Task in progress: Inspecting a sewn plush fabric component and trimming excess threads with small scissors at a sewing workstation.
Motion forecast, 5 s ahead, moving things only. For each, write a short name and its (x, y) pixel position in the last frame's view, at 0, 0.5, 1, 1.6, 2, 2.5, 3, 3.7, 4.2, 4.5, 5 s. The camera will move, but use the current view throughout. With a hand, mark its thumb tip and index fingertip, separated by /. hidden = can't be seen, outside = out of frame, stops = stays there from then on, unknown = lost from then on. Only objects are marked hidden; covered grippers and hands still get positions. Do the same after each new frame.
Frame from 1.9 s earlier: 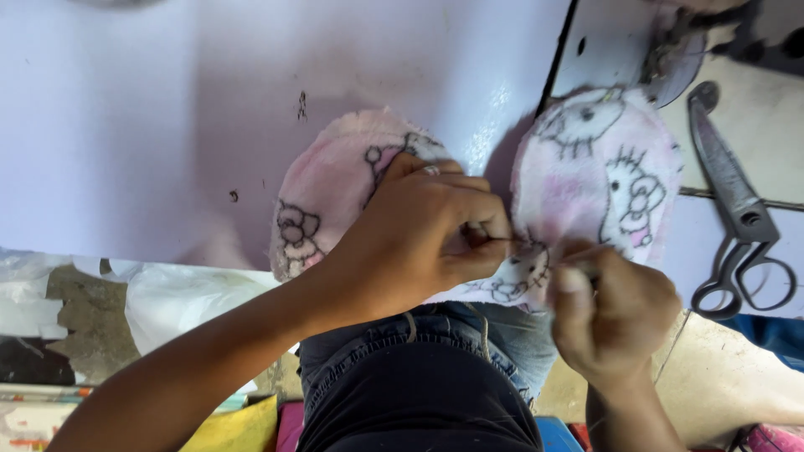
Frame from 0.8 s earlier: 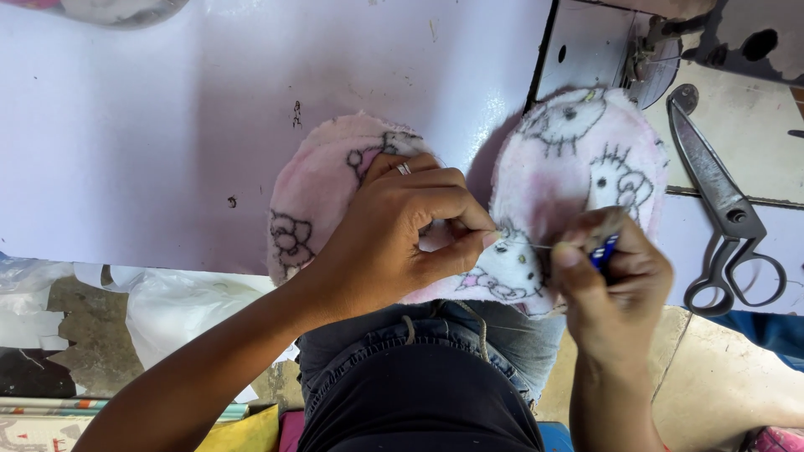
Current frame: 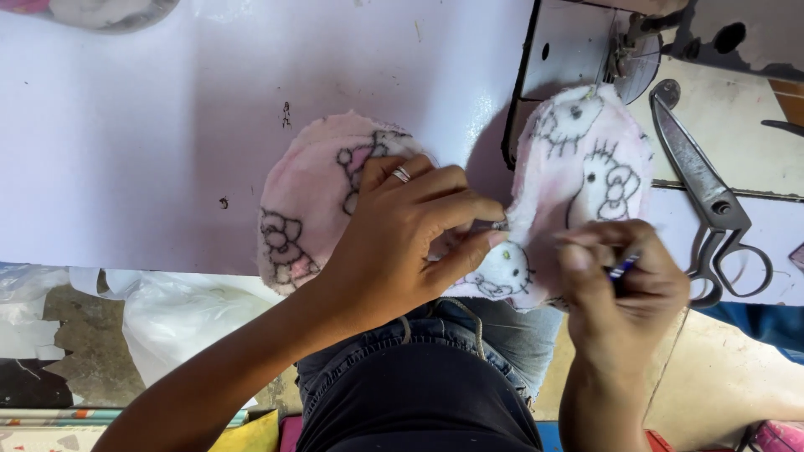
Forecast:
pink Hello Kitty plush fabric piece: (495, 266) (499, 264) (494, 252) (476, 257) (476, 248) stops
small blue-handled thread snips: (622, 265) (568, 205) (580, 273) (568, 309) (560, 337) (552, 281) (550, 279) (554, 278) (552, 283) stops
left hand: (501, 241)/(500, 224) (500, 240)/(495, 219) (479, 220)/(486, 226) (487, 302)/(496, 292) (510, 271)/(511, 290) (509, 283)/(502, 287) (506, 278)/(506, 282) (499, 274)/(509, 285) (498, 273)/(507, 285) (497, 274)/(503, 290) (498, 273)/(508, 285)
right hand: (579, 246)/(588, 252) (526, 217)/(528, 189) (542, 246)/(566, 227) (530, 259)/(545, 259) (528, 302)/(537, 291) (532, 288)/(535, 279) (531, 281)/(532, 276) (531, 276)/(536, 277) (527, 282)/(536, 283) stops

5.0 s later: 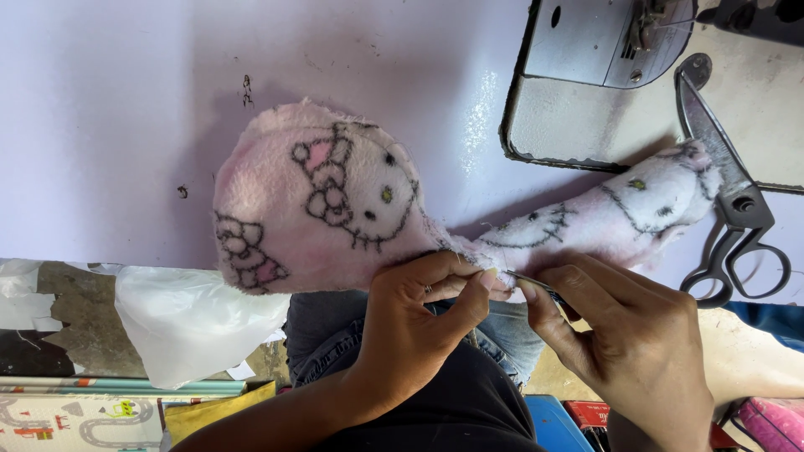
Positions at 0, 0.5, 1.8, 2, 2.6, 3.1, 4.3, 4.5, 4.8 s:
pink Hello Kitty plush fabric piece: (465, 249) (462, 250) (462, 255) (461, 256) (462, 250) (460, 245) (485, 290) (495, 290) (502, 269)
small blue-handled thread snips: (553, 294) (553, 291) (551, 293) (549, 289) (555, 272) (534, 279) (598, 271) (597, 260) (737, 248)
left hand: (492, 278)/(502, 291) (497, 288)/(509, 294) (493, 290)/(492, 300) (494, 292)/(486, 309) (501, 292)/(507, 303) (492, 286)/(502, 303) (491, 304)/(496, 272) (507, 264)/(508, 237) (504, 240)/(503, 229)
right hand: (529, 290)/(535, 286) (520, 291)/(530, 296) (525, 294)/(545, 280) (526, 295)/(552, 285) (518, 286)/(551, 287) (506, 295)/(546, 273) (541, 285)/(552, 247) (562, 256)/(574, 246) (713, 208)/(730, 239)

